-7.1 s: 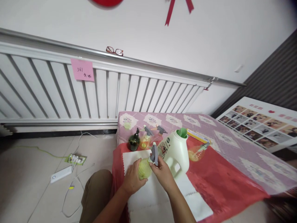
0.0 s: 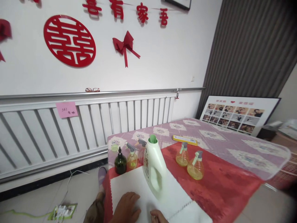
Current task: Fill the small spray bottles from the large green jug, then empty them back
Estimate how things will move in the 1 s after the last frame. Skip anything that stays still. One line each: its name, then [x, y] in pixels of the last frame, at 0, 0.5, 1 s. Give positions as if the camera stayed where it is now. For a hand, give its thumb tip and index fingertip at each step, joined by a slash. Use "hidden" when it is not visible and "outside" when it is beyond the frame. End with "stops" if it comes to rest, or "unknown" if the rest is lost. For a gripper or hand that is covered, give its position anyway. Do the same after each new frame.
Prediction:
left hand: [135, 211]/[139, 198] [133, 162]/[136, 156] [132, 151]/[135, 152]

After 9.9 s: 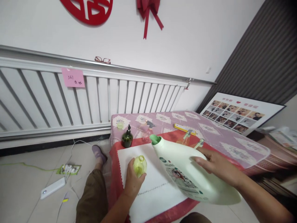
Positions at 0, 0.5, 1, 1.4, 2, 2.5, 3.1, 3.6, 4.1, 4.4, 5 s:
large pale green jug: [190, 172] [183, 177] [180, 173] [177, 169] [176, 166] stops
right hand: [191, 156]/[190, 159] [179, 159]/[185, 163] [175, 157]/[184, 160] [173, 154]/[183, 158] [172, 154]/[183, 156] stops

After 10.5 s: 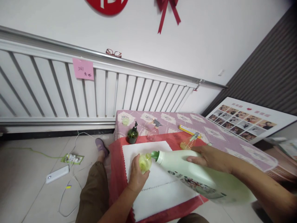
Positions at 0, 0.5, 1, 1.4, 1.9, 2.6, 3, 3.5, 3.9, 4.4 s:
large pale green jug: [200, 175] [184, 152] [176, 149] [178, 147] stops
grey and green trigger spray head: hidden hidden hidden [183, 165] [181, 165] [230, 148] [181, 139] [169, 140] [164, 142] [156, 150]
right hand: [186, 157]/[193, 160] [188, 143]/[188, 145] [173, 151]/[175, 151] [190, 158]/[187, 159] [180, 164]/[181, 167] [221, 152]/[217, 153] [178, 143]/[178, 141] [166, 144]/[167, 144] [161, 146]/[163, 147] [155, 153]/[155, 156]

